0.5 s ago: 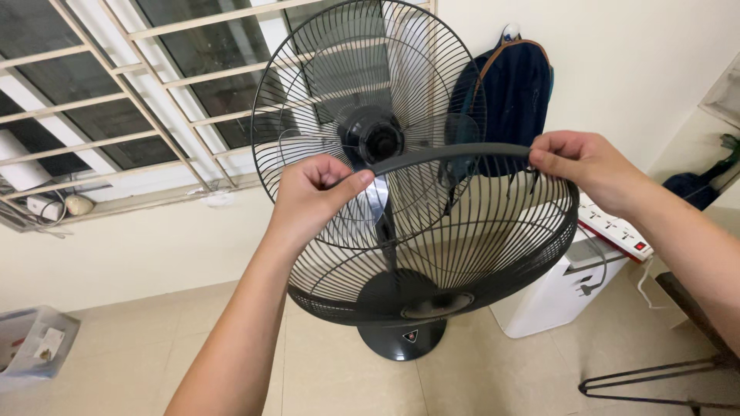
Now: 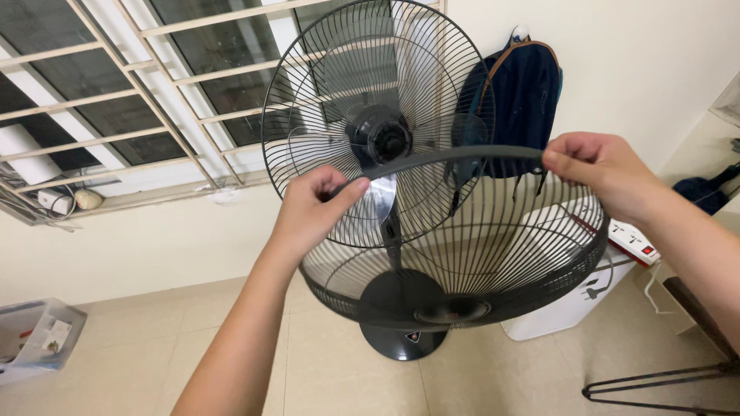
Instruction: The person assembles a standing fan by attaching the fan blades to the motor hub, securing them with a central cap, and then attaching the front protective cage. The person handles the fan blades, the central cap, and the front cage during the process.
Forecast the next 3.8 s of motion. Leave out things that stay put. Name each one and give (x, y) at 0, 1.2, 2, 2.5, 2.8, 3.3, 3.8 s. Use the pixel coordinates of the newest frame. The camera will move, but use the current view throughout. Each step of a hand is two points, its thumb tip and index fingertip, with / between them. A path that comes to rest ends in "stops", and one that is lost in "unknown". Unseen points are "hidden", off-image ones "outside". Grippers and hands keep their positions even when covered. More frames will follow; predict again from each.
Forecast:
black wire front fan cage: (453, 240) (467, 217) (430, 229) (399, 233) (400, 230) (401, 225) (408, 216)
left hand: (363, 185)/(347, 199) (325, 159)/(334, 166) (364, 171)/(359, 168) (404, 181)/(385, 168) (411, 173)/(393, 160) (333, 178)/(326, 177) (266, 256)/(283, 238)
right hand: (546, 158)/(544, 167) (641, 167)/(616, 172) (585, 181)/(546, 197) (448, 205)/(452, 177) (407, 195)/(417, 171) (420, 165)/(442, 160) (425, 160)/(445, 149)

